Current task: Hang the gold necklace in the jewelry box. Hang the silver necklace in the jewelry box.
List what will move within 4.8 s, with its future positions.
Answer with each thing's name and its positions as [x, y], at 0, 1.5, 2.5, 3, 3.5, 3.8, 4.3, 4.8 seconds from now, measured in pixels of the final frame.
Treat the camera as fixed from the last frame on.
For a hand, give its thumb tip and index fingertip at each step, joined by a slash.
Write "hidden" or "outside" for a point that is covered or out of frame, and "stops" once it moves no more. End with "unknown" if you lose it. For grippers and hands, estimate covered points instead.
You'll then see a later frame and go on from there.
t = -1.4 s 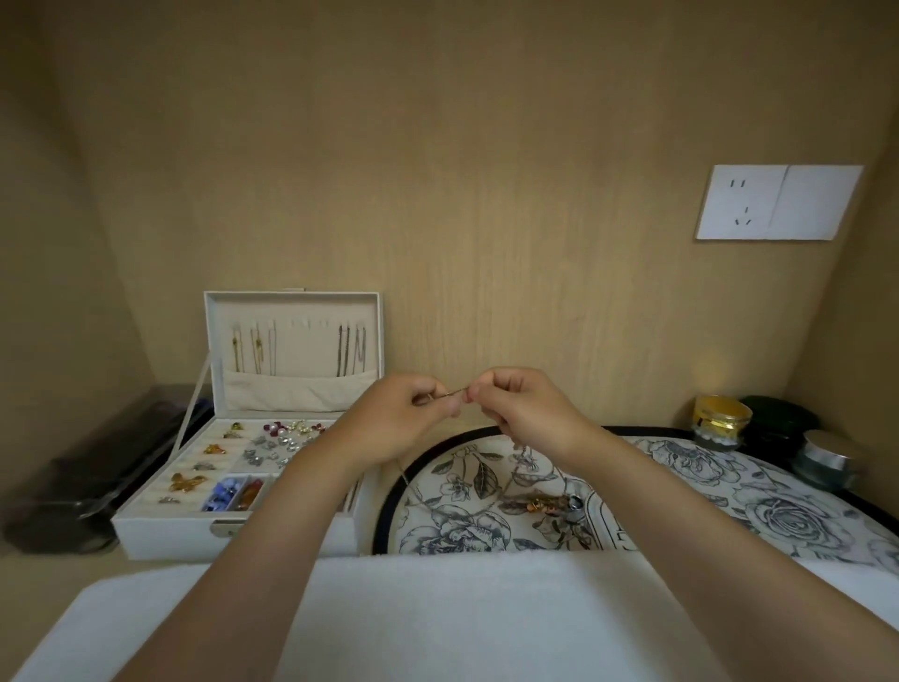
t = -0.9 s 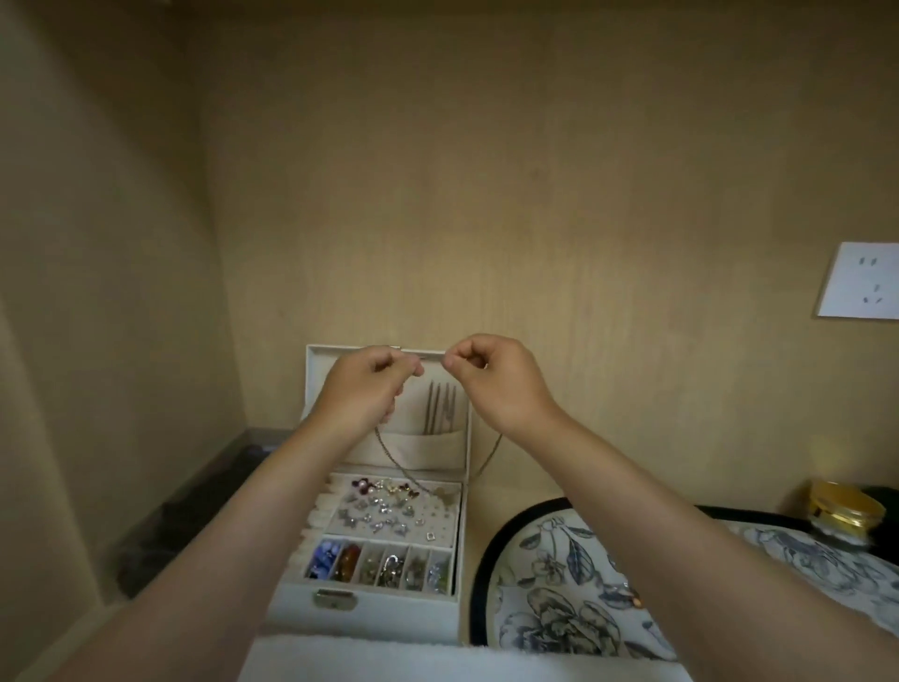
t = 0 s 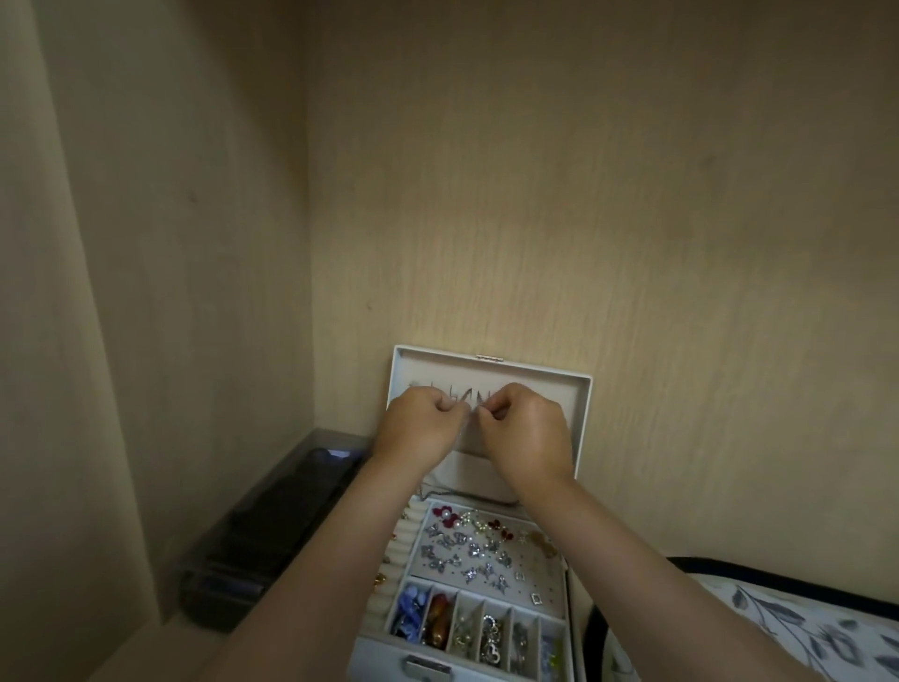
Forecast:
dark gold chain necklace: [464, 492] [469, 423] stops
left hand: [463, 403]/[454, 433] [482, 440]/[490, 450] [452, 455]/[456, 442] [518, 468]/[520, 450] [750, 630]/[764, 629] outside outside/[772, 674] outside
right hand: [484, 404]/[485, 411] [451, 495]/[449, 493] [461, 447]/[454, 443] [532, 480]/[525, 464] [782, 657]/[776, 655] outside outside [859, 652]/[855, 672]

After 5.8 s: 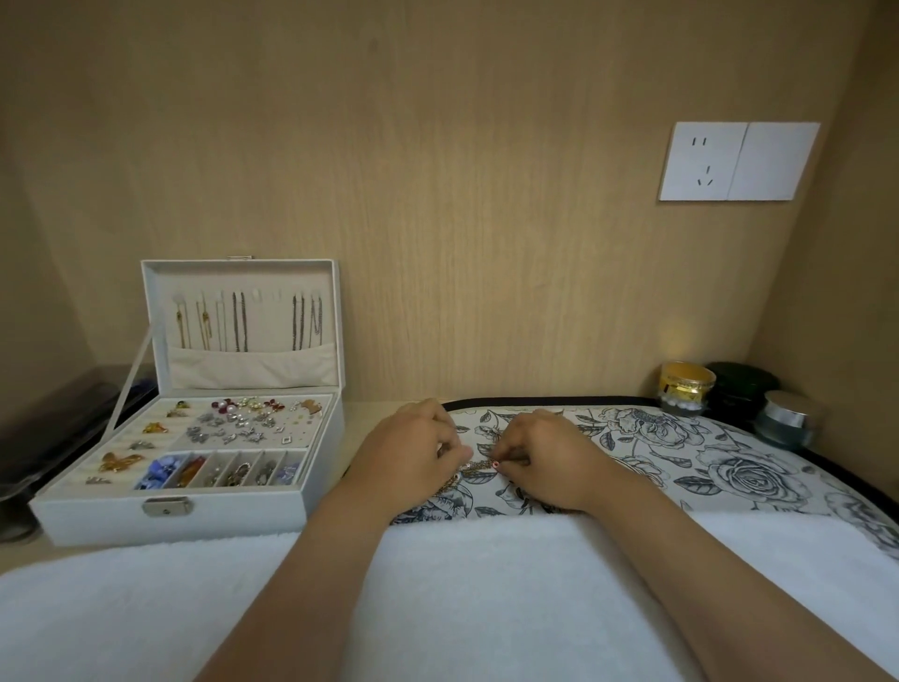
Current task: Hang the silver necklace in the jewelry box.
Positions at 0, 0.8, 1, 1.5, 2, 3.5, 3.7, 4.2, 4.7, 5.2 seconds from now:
silver pendant necklace: [494, 465] [483, 439] [481, 431] [506, 436] [525, 437] [487, 445] [485, 435] [494, 424] [487, 428] [521, 432]
gold necklace with red charms: [452, 478] [470, 467] [466, 470] [461, 472] [457, 475] hidden hidden [462, 479] [462, 479] [464, 468]
left hand: [472, 445]/[462, 456] [470, 430]/[472, 438] [468, 421]/[466, 430] [437, 389]/[442, 416] [446, 429]/[452, 430] [478, 439]/[486, 442] [466, 422]/[475, 430] [476, 418]/[482, 417] [468, 400]/[472, 414] [441, 423]/[427, 440]
right hand: [497, 461]/[486, 456] [489, 445]/[488, 448] [491, 428]/[487, 432] [506, 419]/[514, 435] [528, 450]/[520, 419] [497, 432]/[497, 446] [497, 415]/[501, 433] [506, 405]/[495, 422] [492, 414]/[510, 418] [519, 410]/[538, 414]

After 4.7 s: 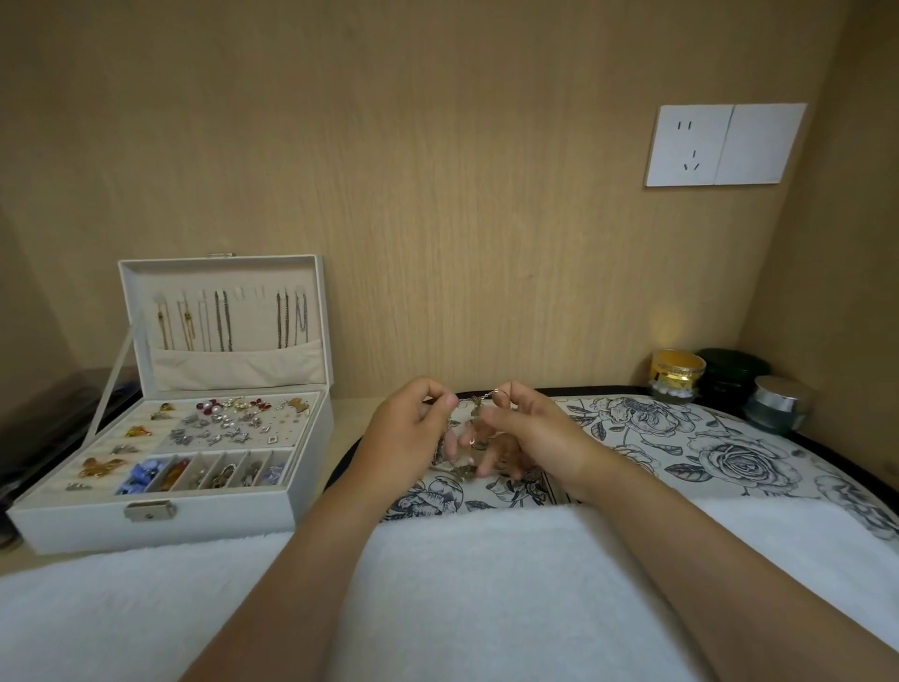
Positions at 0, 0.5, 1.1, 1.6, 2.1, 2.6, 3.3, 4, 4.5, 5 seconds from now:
silver pendant necklace: [475, 422] [510, 424] [501, 437] [524, 440] [491, 451] [506, 443] [477, 416] [480, 444] [491, 428] [478, 423]
gold necklace with red charms: [457, 471] [451, 463] [436, 460] [435, 454] [435, 452] [421, 458] [359, 467] stops
left hand: [455, 394]/[459, 408] [429, 418]/[416, 436] [416, 438]/[437, 429] [403, 448]/[419, 455] [409, 413]/[417, 426] [380, 438]/[393, 428] [454, 411]/[459, 420] [470, 442]/[466, 438] [486, 433]/[486, 440] [460, 404]/[466, 426]
right hand: [480, 407]/[498, 411] [508, 402]/[528, 406] [510, 407]/[511, 442] [533, 405]/[528, 424] [489, 446]/[495, 456] [521, 439]/[511, 430] [491, 403]/[486, 415] [484, 430]/[492, 450] [485, 399]/[488, 419] [495, 423]/[490, 426]

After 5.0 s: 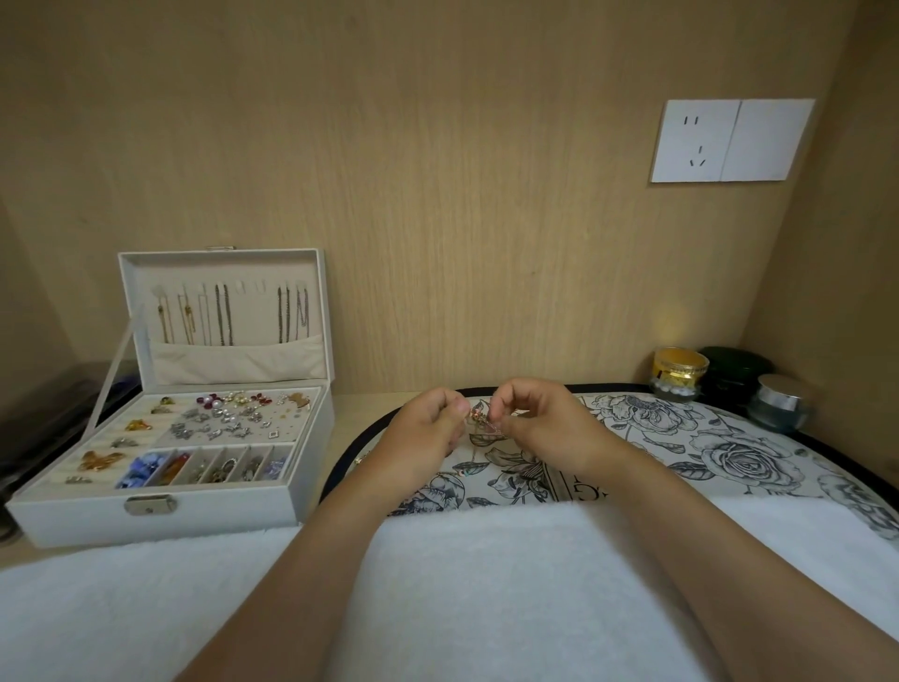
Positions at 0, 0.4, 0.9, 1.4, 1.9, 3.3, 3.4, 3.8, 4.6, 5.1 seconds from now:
left hand: [462, 400]/[468, 422] [465, 411]/[475, 426] [470, 410]/[476, 421] [461, 408]/[470, 406] [482, 412]/[494, 426] [455, 418]/[469, 432] [453, 414]/[467, 425] [457, 412]/[472, 423] [455, 429]/[457, 449] [465, 422]/[485, 414]
right hand: [497, 419]/[492, 422] [488, 437]/[481, 431] [478, 421]/[474, 427] [486, 400]/[480, 435] [485, 400]/[483, 439] [483, 409]/[477, 420] [483, 409]/[475, 419] [484, 420]/[472, 425] [487, 410]/[489, 438] [488, 413]/[487, 441]

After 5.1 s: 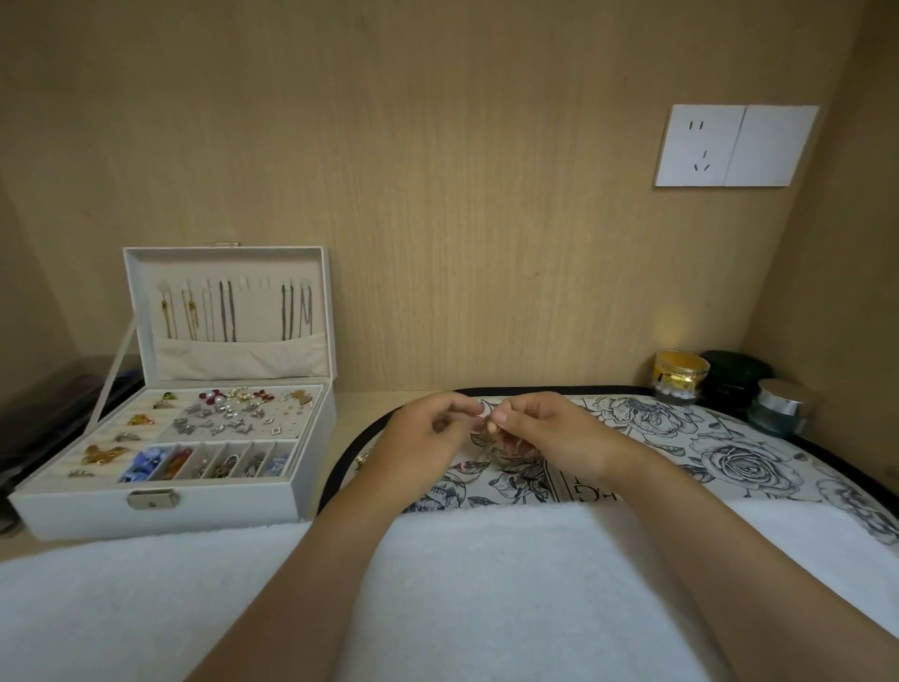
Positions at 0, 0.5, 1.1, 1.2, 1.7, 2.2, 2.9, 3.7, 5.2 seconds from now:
left hand: [468, 421]/[488, 414] [478, 416]/[490, 424] [464, 401]/[478, 423] [462, 398]/[478, 418] [468, 405]/[482, 426] [466, 403]/[478, 431] [478, 424]/[483, 428] [480, 428]/[485, 431] [476, 418]/[478, 410]
right hand: [490, 413]/[489, 441] [494, 399]/[523, 442] [499, 405]/[491, 430] [491, 433]/[480, 457] [474, 421]/[480, 414] [481, 419]/[473, 416] [493, 418]/[495, 431] [485, 427]/[491, 434] [472, 424]/[477, 430]

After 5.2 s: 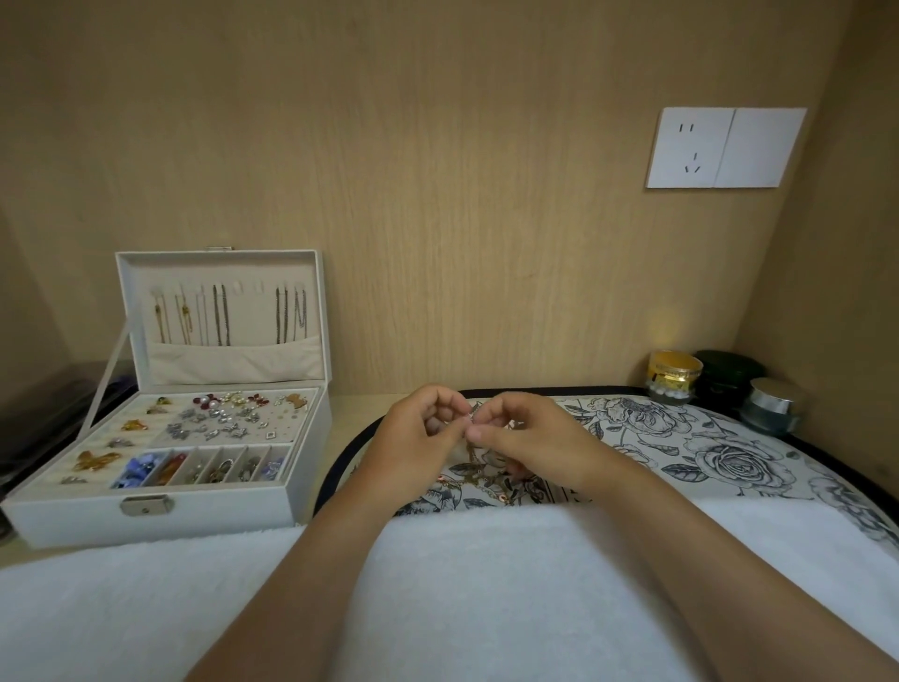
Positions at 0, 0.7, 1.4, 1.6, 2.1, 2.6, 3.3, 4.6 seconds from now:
silver pendant necklace: [469, 427] [472, 432] [470, 385] [492, 380] [476, 401] [482, 405] [498, 371] [480, 446]
left hand: [470, 420]/[473, 412] [466, 420]/[482, 403] [431, 386]/[422, 399] [448, 405]/[447, 419] [435, 394]/[417, 420] [437, 401]/[396, 431] [421, 366]/[442, 372] [448, 399]/[456, 411]
right hand: [467, 426]/[472, 432] [476, 426]/[478, 439] [497, 397]/[505, 418] [528, 367]/[541, 388] [528, 390]/[521, 392] [527, 395]/[560, 423] [559, 386]/[548, 400] [512, 409]/[515, 427]

